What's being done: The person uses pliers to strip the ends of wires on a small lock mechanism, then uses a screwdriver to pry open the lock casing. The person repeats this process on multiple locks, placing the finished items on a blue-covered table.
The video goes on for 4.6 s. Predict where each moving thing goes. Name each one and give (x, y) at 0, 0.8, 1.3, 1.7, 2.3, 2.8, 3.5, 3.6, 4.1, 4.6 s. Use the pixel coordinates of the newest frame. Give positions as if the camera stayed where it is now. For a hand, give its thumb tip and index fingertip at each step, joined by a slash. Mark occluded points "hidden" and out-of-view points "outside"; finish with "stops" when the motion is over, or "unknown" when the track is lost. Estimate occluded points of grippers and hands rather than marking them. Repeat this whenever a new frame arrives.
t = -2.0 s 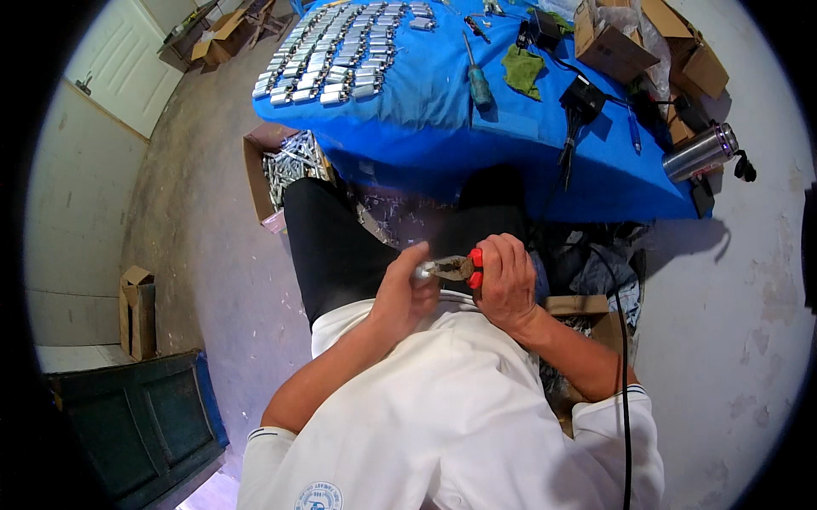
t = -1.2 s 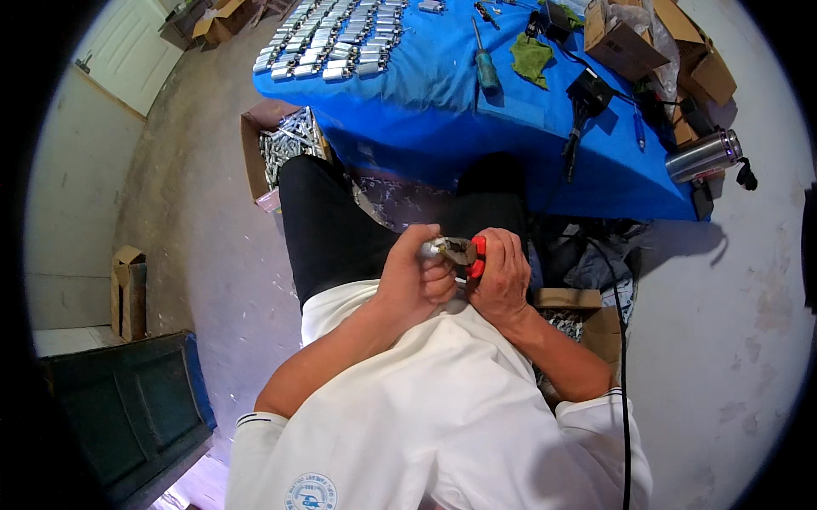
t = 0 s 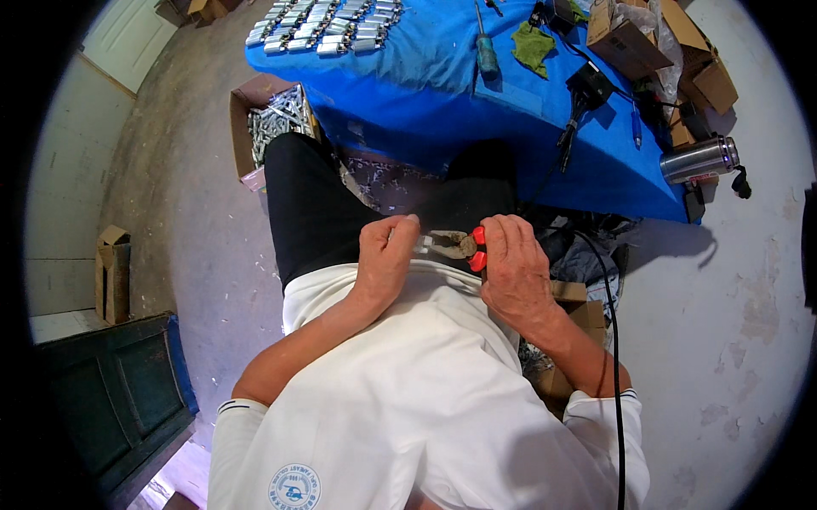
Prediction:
red and black pliers: (480, 249) (475, 252) (477, 252) (469, 254) (459, 210) (548, 71) (541, 55) stops
small silver metal casing: (420, 244) (417, 242) (419, 243) (405, 241) (402, 230) (396, 214) (428, 66) (433, 48) outside outside
left hand: (414, 219)/(411, 245) (407, 219)/(401, 248) (408, 219)/(413, 250) (402, 214)/(401, 244) (400, 204)/(396, 235) (397, 196)/(389, 227) (389, 190)/(403, 204) (389, 184)/(403, 204) (278, 145)/(281, 166) (301, 152)/(295, 167)
right hand: (498, 261)/(488, 220) (494, 275)/(481, 237) (495, 268)/(484, 234) (473, 279)/(462, 260) (446, 221)/(446, 211) (536, 74)/(546, 83) (392, 199)/(396, 189) (398, 193)/(403, 185) outside (439, 17)/(441, 12)

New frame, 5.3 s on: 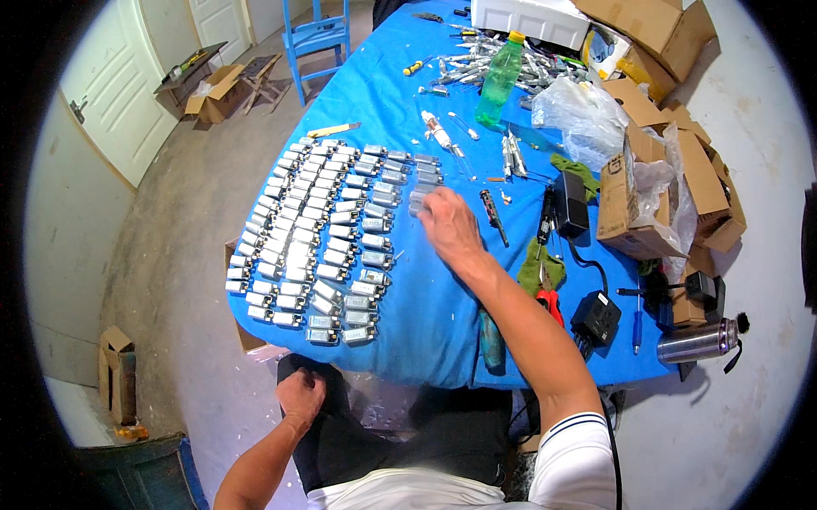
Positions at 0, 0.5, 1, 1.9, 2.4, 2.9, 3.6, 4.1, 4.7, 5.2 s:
long white and silver mechanism: (508, 157) (508, 157) (508, 155) (527, 193) (395, 457) (437, 463) (420, 443) (413, 440) stops
left hand: (317, 375)/(311, 384) (317, 375)/(310, 381) (320, 375)/(312, 378) (313, 370)/(307, 378) (343, 416)/(359, 437) (425, 452)/(422, 467) (414, 446)/(415, 466) (405, 439)/(410, 462) (398, 430)/(410, 458) (396, 430)/(408, 461)
right hand: (422, 216)/(427, 207) (456, 194)/(453, 188) (512, 164)/(517, 167) (542, 231)/(525, 226) (428, 471)/(411, 460) (453, 451)/(445, 448) (432, 426)/(431, 421) (424, 421)/(427, 419) (433, 412)/(433, 401) (428, 418)/(434, 408)

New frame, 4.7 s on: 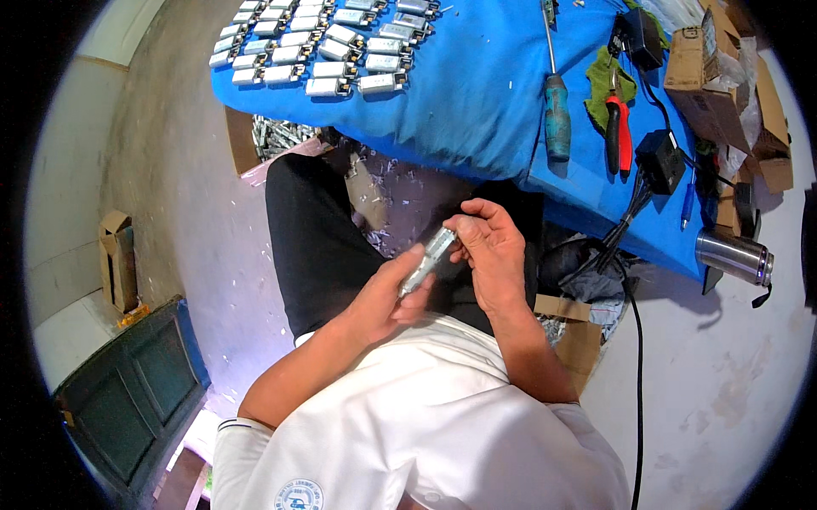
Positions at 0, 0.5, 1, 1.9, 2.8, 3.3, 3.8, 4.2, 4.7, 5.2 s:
long white and silver mechanism: (430, 258) (429, 260) (435, 262) (412, 253) (427, 227) (428, 227) (466, 181) (477, 168) (484, 172) (430, 235)
teal-handled screwdriver: (554, 80) (554, 80) (554, 80) (554, 80) (554, 80) (554, 80) (554, 80) (565, 106) (571, 153) (545, 122)
left hand: (412, 244)/(424, 287) (409, 246)/(420, 290) (416, 255)/(420, 296) (385, 252)/(394, 298) (395, 228)/(387, 285) (395, 228)/(395, 283) (440, 183)/(439, 231) (451, 163)/(450, 213) (459, 169)/(453, 215) (401, 235)/(398, 281)
right hand: (461, 222)/(462, 208) (453, 230)/(461, 220) (456, 236)/(467, 226) outside outside outside (550, 143)/(580, 130) (566, 149)/(568, 145) (561, 196)/(569, 174) (549, 159)/(537, 143)

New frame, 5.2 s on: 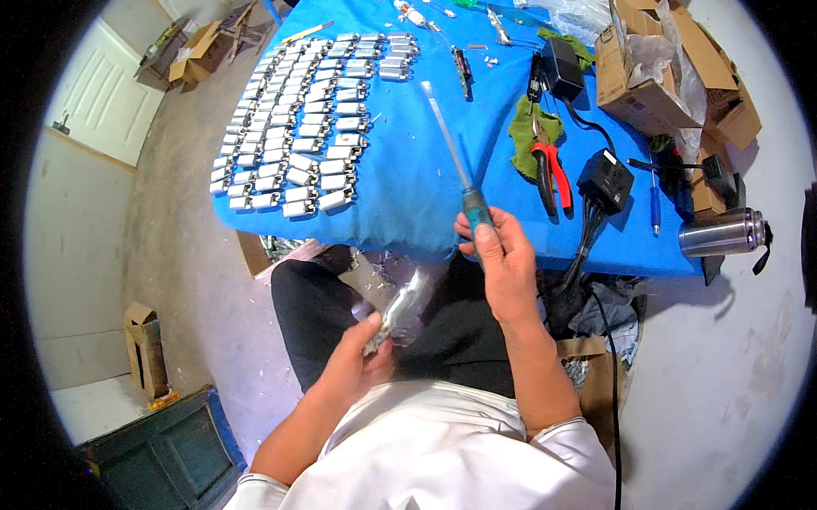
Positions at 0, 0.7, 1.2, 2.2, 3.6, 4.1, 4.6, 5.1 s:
long white and silver mechanism: (400, 310) (420, 226) (422, 234) (421, 224) (443, 289) (450, 326) (447, 333) (453, 323)
teal-handled screwdriver: (471, 194) (497, 269) (495, 303) (514, 325) (474, 246) (453, 264) (432, 285) (438, 273)
left hand: (376, 314)/(380, 350) (398, 227)/(406, 265) (405, 236)/(409, 271) (398, 226)/(408, 263) (427, 292)/(446, 322) (388, 284)/(423, 320) (392, 289)/(428, 314) (401, 293)/(418, 328)
right hand: (482, 225)/(476, 212) (503, 300)/(508, 272) (504, 329)/(508, 305) (529, 349)/(532, 324) (450, 287)/(452, 273) (451, 314)/(444, 296) (441, 327)/(433, 316) (447, 315)/(442, 310)

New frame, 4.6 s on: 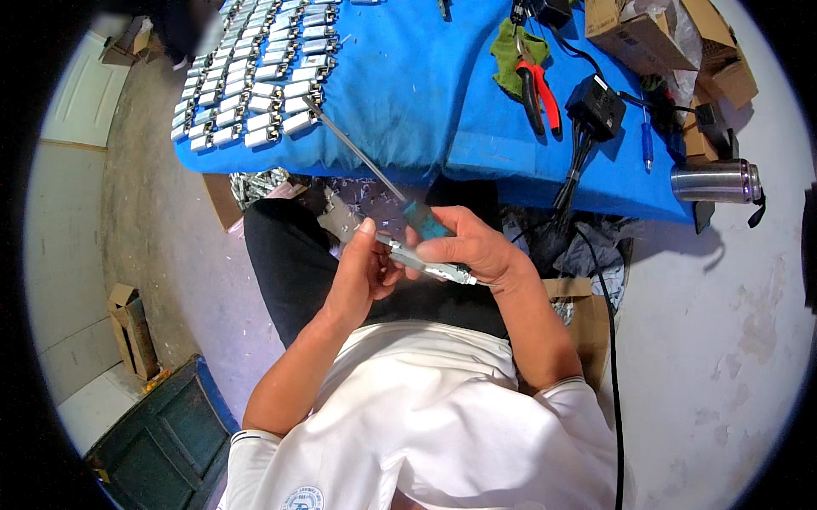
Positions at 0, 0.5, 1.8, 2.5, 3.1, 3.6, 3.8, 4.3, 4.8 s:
long white and silver mechanism: (428, 263) (434, 251) (443, 238) (415, 233) (421, 243) (423, 245) (411, 238) (412, 219) (430, 172)
teal-handled screwdriver: (408, 205) (414, 193) (445, 167) (470, 198) (476, 181) (465, 167) (474, 213) (467, 197) (464, 130)
left hand: (364, 216)/(406, 243) (375, 221)/(396, 261) (382, 198)/(397, 253) (422, 228)/(424, 231) (430, 232)/(433, 255) (438, 238)/(440, 254) (426, 228)/(429, 243) (410, 204)/(420, 225) (358, 154)/(374, 187)
right hand: (421, 255)/(411, 245) (427, 241)/(421, 237) (463, 220)/(445, 207) (433, 246)/(440, 226) (441, 220)/(449, 209) (439, 214)/(444, 203) (443, 261)/(452, 251) (452, 256)/(453, 239) (486, 185)/(481, 168)

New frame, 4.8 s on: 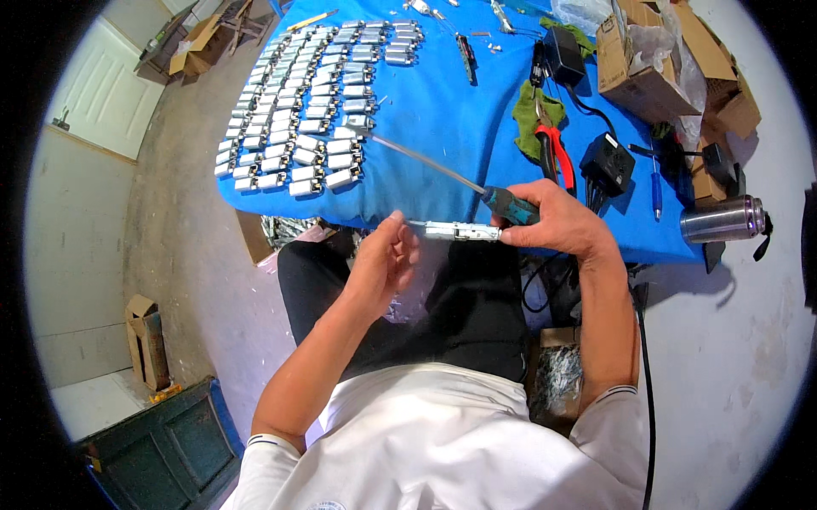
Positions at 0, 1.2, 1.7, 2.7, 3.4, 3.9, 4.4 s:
long white and silver mechanism: (457, 231) (437, 200) (439, 207) (433, 216) (436, 220) (442, 216) (460, 211)
teal-handled screwdriver: (488, 194) (451, 158) (447, 167) (429, 194) (430, 198) (445, 173) (533, 296)
left hand: (394, 212)/(407, 241) (402, 206)/(401, 230) (392, 200)/(399, 235) (405, 204)/(413, 241) (409, 207)/(416, 240) (417, 207)/(417, 240) (422, 216)/(420, 247)
right hand: (507, 244)/(502, 228) (461, 191)/(463, 160) (468, 198)/(465, 173) (449, 219)/(442, 195) (456, 223)/(442, 201) (456, 201)/(453, 178) (541, 326)/(539, 296)

